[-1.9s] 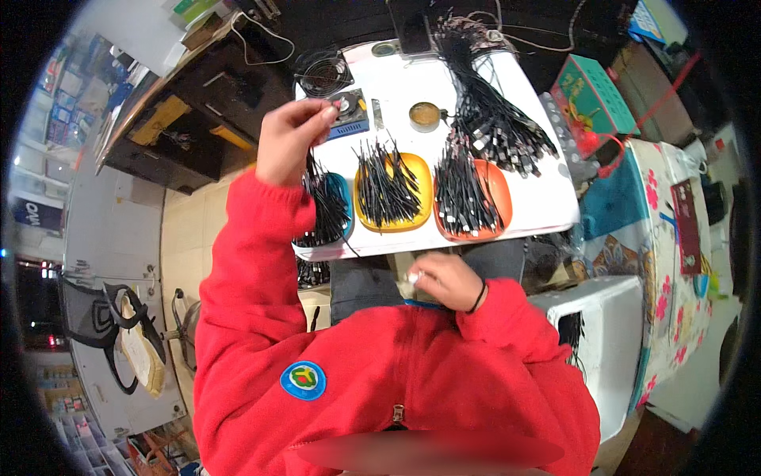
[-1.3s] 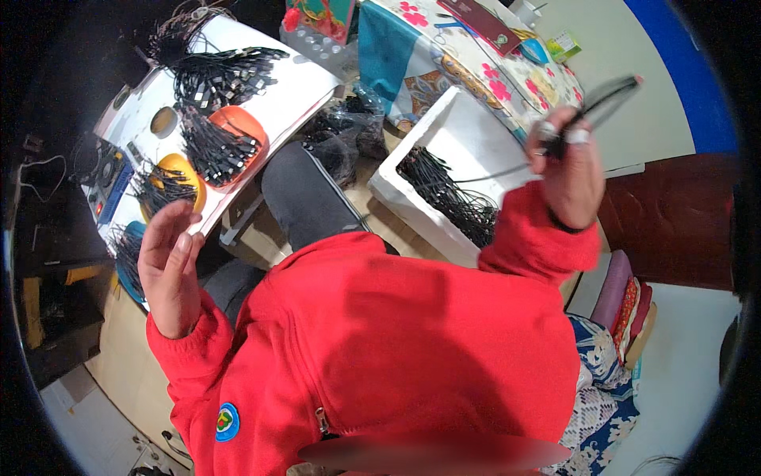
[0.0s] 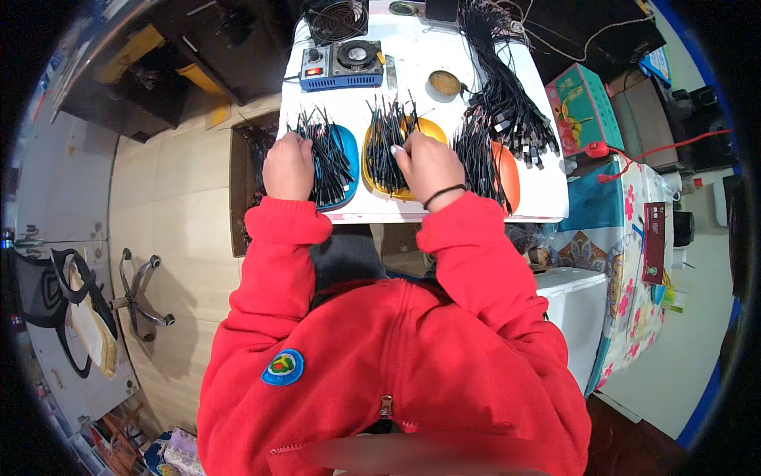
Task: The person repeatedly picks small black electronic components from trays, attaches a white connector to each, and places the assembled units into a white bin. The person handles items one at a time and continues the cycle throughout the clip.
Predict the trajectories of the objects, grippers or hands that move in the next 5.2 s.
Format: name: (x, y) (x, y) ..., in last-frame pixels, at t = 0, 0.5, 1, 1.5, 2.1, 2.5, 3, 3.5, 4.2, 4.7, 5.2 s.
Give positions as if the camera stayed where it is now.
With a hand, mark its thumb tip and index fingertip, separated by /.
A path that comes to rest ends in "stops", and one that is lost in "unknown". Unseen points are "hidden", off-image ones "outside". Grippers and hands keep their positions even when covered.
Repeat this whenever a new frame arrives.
bunch of black cables: hidden hidden (318, 163) (408, 267) (435, 278) (437, 293) (441, 293) (440, 276) (424, 224) (425, 258) (443, 265)
short black cable: hidden (405, 142) (403, 198) hidden hidden hidden hidden hidden hidden hidden hidden
short black cable: hidden hidden hidden hidden hidden hidden hidden hidden (506, 155) (432, 253) hidden
left hand: (309, 141)/(299, 147) (302, 129)/(293, 132) (316, 139)/(321, 131) (410, 235)/(424, 217) (429, 276)/(435, 268) (428, 294)/(439, 287) (430, 296)/(437, 289) (437, 281)/(445, 269) (420, 225)/(430, 219) (425, 238)/(441, 225) (438, 268)/(448, 255)
right hand: (403, 154)/(417, 154) (408, 140)/(414, 135) (414, 177)/(416, 170) (418, 263)/(420, 255) (445, 285)/(454, 283) (456, 292)/(459, 277) (458, 288)/(455, 272) (459, 267)/(439, 252) (506, 155)/(513, 156) (438, 265)/(434, 254) (453, 271)/(455, 256)

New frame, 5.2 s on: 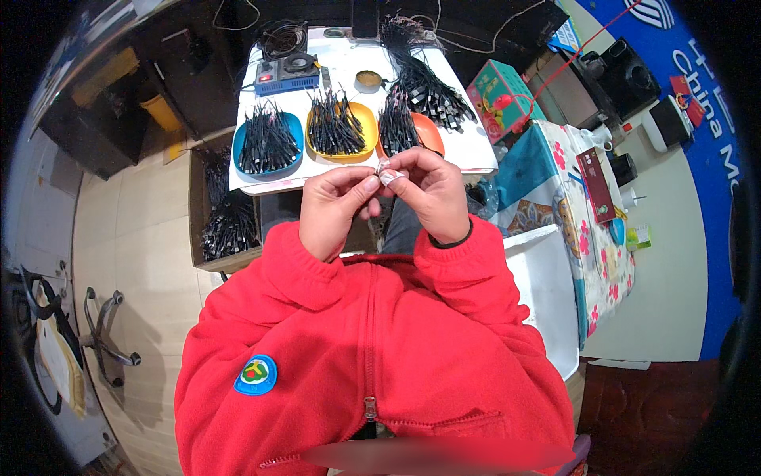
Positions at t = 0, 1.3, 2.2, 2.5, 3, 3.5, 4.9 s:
bunch of black cables: (378, 178) (385, 195) (356, 162) (348, 149) (341, 181) (367, 199) (395, 224)
long black USB cable: hidden hidden (442, 34) (444, 85) (363, 127) (391, 177) hidden
left hand: (374, 182)/(382, 173) (380, 198)/(389, 200) (355, 156)/(367, 158) (345, 120)/(358, 113) (340, 156)/(353, 156) (365, 182)/(377, 177) (390, 222)/(401, 221)
right hand: (387, 179)/(386, 167) (394, 183)/(374, 174) (458, 36)/(463, 34) (453, 83)/(456, 77) (396, 205)/(393, 192) (415, 161)/(412, 150) (412, 211)/(398, 199)

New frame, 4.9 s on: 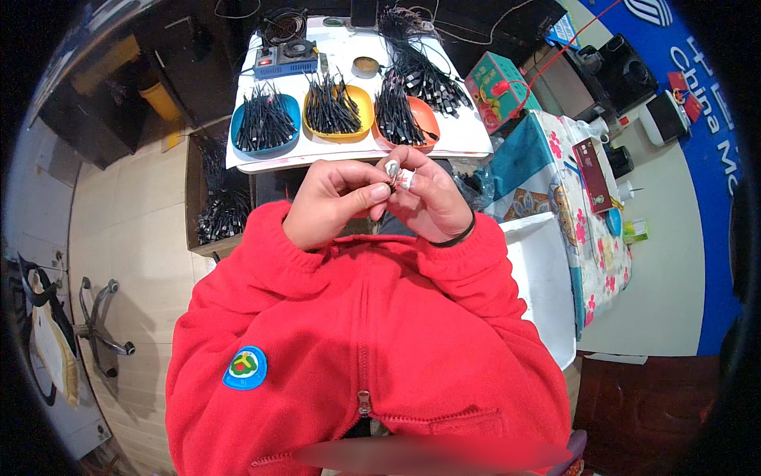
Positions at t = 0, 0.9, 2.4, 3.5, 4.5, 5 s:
bunch of black cables: (389, 193) (387, 176) (390, 206) (397, 200) (386, 215) (374, 212)
left hand: (384, 190)/(395, 190) (381, 179)/(390, 180) (385, 208)/(392, 209) (385, 210)/(389, 196) (379, 216)/(389, 215) (369, 212)/(380, 208)
right hand: (405, 179)/(392, 168) (401, 167)/(391, 149) (416, 212)/(411, 198) (409, 198)/(401, 200) (411, 217)/(400, 194) (433, 194)/(434, 174)

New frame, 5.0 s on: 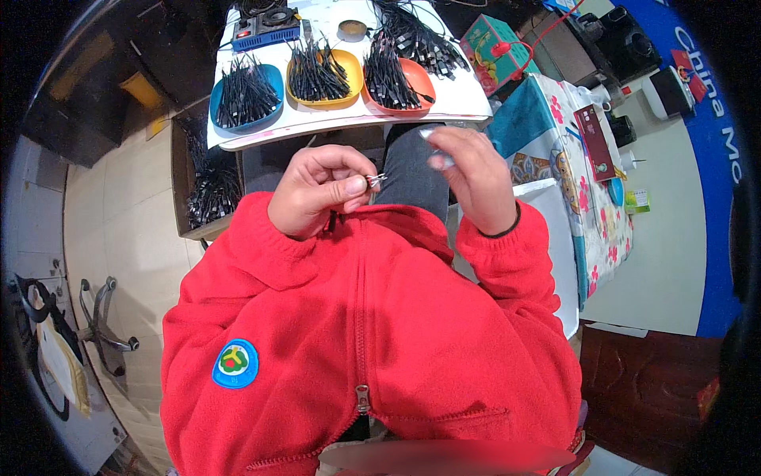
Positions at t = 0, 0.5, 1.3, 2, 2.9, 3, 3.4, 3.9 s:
bunch of black cables: (366, 183) (377, 194) (383, 196) (379, 197) (367, 148) (363, 129) (343, 24) (344, 36)
left hand: (361, 184)/(373, 179) (367, 190)/(381, 188) (374, 192)/(385, 191) (370, 193)/(384, 194) (362, 154)/(373, 147) (359, 131)/(371, 125) (358, 12)/(358, 11) (341, 34)/(348, 32)
right hand: (432, 161)/(432, 139) (397, 195)/(396, 180) (411, 203)/(408, 187) (399, 192)/(399, 179) (376, 149)/(377, 139) (374, 135)/(371, 116) (329, 174)/(320, 171) (332, 179)/(326, 178)

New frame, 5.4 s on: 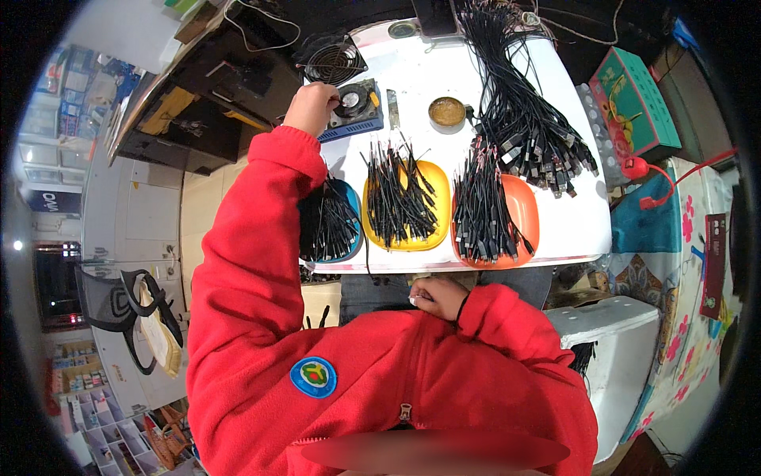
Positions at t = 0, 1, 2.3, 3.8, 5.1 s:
bunch of black cables: (337, 102) (341, 96) (578, 339) hidden hidden
bunch of black cables: hidden hidden hidden (305, 215) (379, 294)
left hand: (334, 104)/(335, 96) (337, 94)/(336, 88) (369, 296)/(375, 283) (298, 197)/(298, 194) (380, 273)/(387, 261)
right hand: (413, 302)/(414, 296) (417, 300)/(419, 296) (569, 349)/(577, 347) (410, 176)/(417, 171) (409, 272)/(409, 259)

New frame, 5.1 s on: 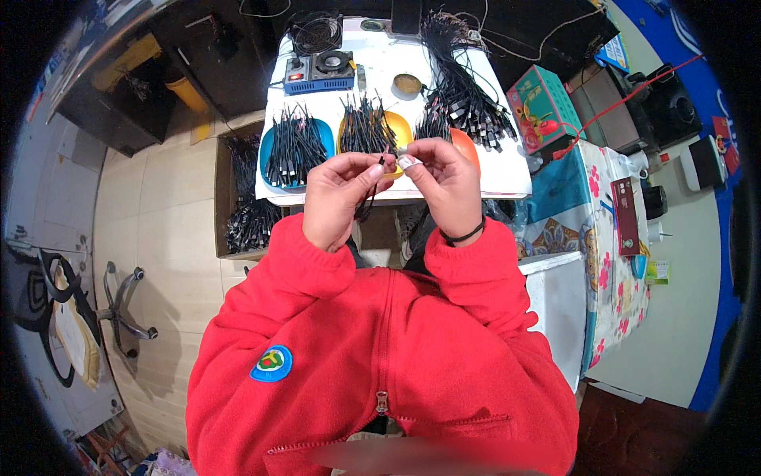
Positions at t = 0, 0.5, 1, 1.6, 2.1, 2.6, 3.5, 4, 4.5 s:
bunch of black cables: (372, 190) (388, 183) (388, 192) (398, 192) (389, 174) (389, 176) (407, 197) (413, 205) (419, 211)
short black cable: (467, 171) (467, 171) (467, 171) (467, 171) (453, 146) (464, 141) (411, 190) hidden hidden
left hand: (378, 166)/(382, 159) (377, 180)/(384, 173) (378, 190)/(389, 187) (393, 197)/(400, 188) (388, 177)/(394, 176) (387, 179)/(393, 176) (405, 192)/(412, 183) (407, 202)/(416, 199) (412, 213)/(424, 216)
right hand: (406, 161)/(405, 154) (402, 171)/(398, 161) (401, 178)/(398, 168) (410, 182)/(398, 174) (451, 145)/(456, 147) (463, 137)/(466, 137) (417, 205)/(417, 198) (427, 201)/(426, 193) (436, 205)/(425, 198)

